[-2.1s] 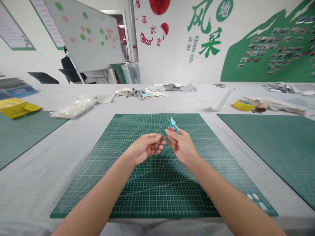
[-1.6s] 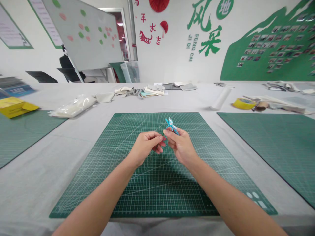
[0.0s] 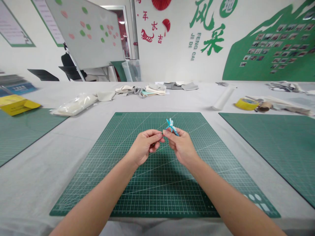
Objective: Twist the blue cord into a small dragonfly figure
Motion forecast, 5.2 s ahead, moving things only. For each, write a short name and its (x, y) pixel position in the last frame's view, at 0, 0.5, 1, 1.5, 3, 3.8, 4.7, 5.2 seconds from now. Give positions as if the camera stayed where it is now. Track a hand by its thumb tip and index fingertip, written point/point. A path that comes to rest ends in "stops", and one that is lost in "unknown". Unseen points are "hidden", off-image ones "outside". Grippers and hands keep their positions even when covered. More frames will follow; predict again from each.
blue and white cord figure on a thin stem: (171, 126) (161, 121) (164, 127) (166, 143) (149, 130) (125, 111) (148, 121) (149, 123)
left hand: (164, 134)/(163, 136) (155, 128)/(155, 129) (155, 132)/(157, 132) (156, 140)/(159, 142) (139, 129)/(143, 127) (123, 120)/(123, 118) (142, 129)/(142, 128) (143, 130)/(143, 130)
right hand: (164, 131)/(167, 133) (162, 134)/(164, 137) (163, 138)/(159, 140) (167, 133)/(164, 135) (169, 132)/(172, 135) (179, 123)/(181, 128) (155, 138)/(152, 131) (157, 137)/(156, 139)

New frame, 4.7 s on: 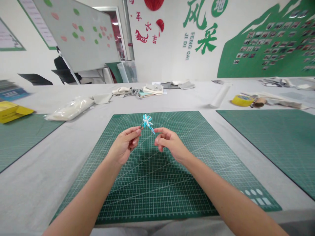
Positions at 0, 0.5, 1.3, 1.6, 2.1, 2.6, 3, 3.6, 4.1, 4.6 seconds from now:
blue and white cord figure on a thin stem: (147, 123) (148, 124) (150, 128) (140, 121) (154, 126) (151, 125) (157, 132) (160, 149) (166, 156) (155, 131)
left hand: (142, 131)/(141, 130) (143, 132)/(142, 131) (145, 135)/(144, 136) (136, 129)/(135, 130) (148, 133)/(148, 134) (145, 132)/(145, 131) (149, 138)/(150, 136) (152, 146)/(157, 149) (154, 149)/(160, 152) (146, 135)/(147, 133)
right hand: (155, 139)/(152, 133) (158, 138)/(157, 140) (164, 131)/(164, 134) (165, 130)/(166, 134) (152, 143)/(152, 128) (154, 144)/(150, 147) (158, 145)/(152, 144) (161, 138)/(156, 139) (159, 136)/(158, 141) (155, 143)/(155, 148)

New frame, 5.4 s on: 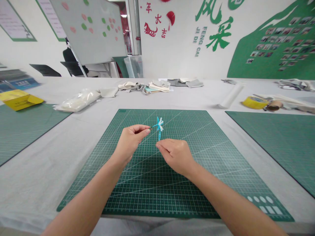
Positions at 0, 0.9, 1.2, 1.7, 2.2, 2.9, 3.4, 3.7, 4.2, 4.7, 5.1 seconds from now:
blue and white cord figure on a thin stem: (159, 126) (164, 145) (169, 154) (174, 155) (162, 126) (163, 131) (167, 149) (170, 153) (174, 156) (161, 126) (157, 125)
left hand: (151, 130)/(151, 130) (157, 139)/(160, 141) (159, 146)/(163, 150) (162, 148)/(164, 150) (154, 131)/(154, 130) (152, 134)/(155, 133) (156, 142)/(161, 144) (158, 147)/(164, 150) (161, 150)/(162, 152) (152, 131)/(152, 130) (150, 130)/(150, 129)
right hand: (160, 145)/(159, 151) (167, 142)/(162, 141) (169, 135)/(164, 137) (166, 134)/(165, 137) (162, 139)/(161, 145) (164, 145)/(160, 145) (169, 137)/(164, 136) (169, 135)/(164, 136) (166, 136)/(164, 140) (160, 141)/(165, 151) (161, 146)/(157, 149)

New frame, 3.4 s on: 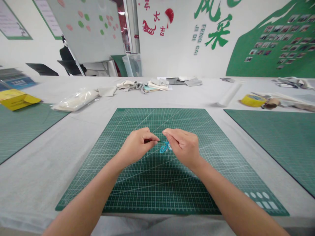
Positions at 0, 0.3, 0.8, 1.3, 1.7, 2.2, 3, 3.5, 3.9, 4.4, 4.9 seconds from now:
blue and white cord figure on a thin stem: (165, 147) (168, 151) (172, 154) (159, 125) (155, 123) (163, 144) (169, 156) (167, 134) (157, 124) (161, 129) (165, 149)
left hand: (155, 141)/(160, 143) (157, 145)/(162, 149) (159, 148)/(160, 150) (150, 130)/(150, 129) (148, 128)/(148, 128) (154, 138)/(157, 139) (158, 148)/(162, 152) (155, 136)/(157, 135) (148, 129)/(148, 128) (151, 133)/(152, 132) (155, 142)/(159, 145)
right hand: (167, 135)/(162, 134) (167, 133)/(162, 134) (164, 134)/(162, 138) (158, 139)/(164, 149) (159, 144)/(155, 147) (165, 138)/(160, 139) (164, 133)/(161, 138) (160, 138)/(161, 143) (158, 140)/(158, 148) (162, 143)/(159, 147) (166, 136)/(161, 137)

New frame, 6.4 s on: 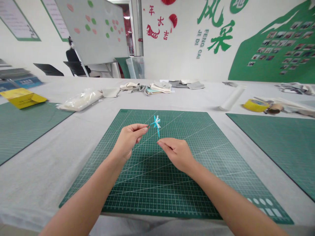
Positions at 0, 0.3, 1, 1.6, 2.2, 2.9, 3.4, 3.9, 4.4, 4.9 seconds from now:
blue and white cord figure on a thin stem: (157, 124) (161, 130) (170, 154) (173, 160) (161, 128) (165, 137) (170, 156) (173, 160) (167, 133) (158, 126)
left hand: (149, 128)/(149, 128) (152, 133)/(153, 132) (160, 149)/(164, 151) (162, 153)/(165, 156) (153, 131)/(154, 130) (154, 137)/(157, 138) (161, 150)/(165, 153) (162, 152)/(164, 157) (157, 135)/(157, 133) (151, 130)/(151, 130)
right hand: (161, 143)/(156, 148) (164, 144)/(160, 144) (169, 136)/(165, 136) (167, 135)/(164, 139) (161, 142)/(160, 148) (165, 143)/(161, 145) (168, 137)/(163, 138) (166, 137)/(164, 142) (164, 140)/(164, 146) (160, 146)/(160, 155)

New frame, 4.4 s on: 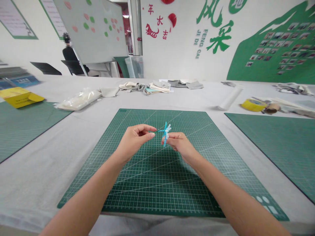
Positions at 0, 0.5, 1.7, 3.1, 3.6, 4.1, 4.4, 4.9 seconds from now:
blue and white cord figure on a thin stem: (166, 132) (158, 126) (168, 158) (150, 118) (142, 113) (139, 111) (141, 112) (142, 112)
left hand: (156, 134)/(156, 132) (150, 130)/(150, 129) (158, 151)/(161, 156) (147, 127)/(145, 127) (140, 123)/(140, 122) (137, 121)/(138, 120) (139, 122)/(140, 121) (140, 122)/(141, 120)
right hand: (163, 139)/(164, 145) (159, 145)/(159, 154) (166, 136)/(162, 138) (170, 130)/(167, 135) (183, 122)/(182, 127) (180, 124)/(180, 121) (182, 122)/(180, 114) (176, 126)/(173, 132)

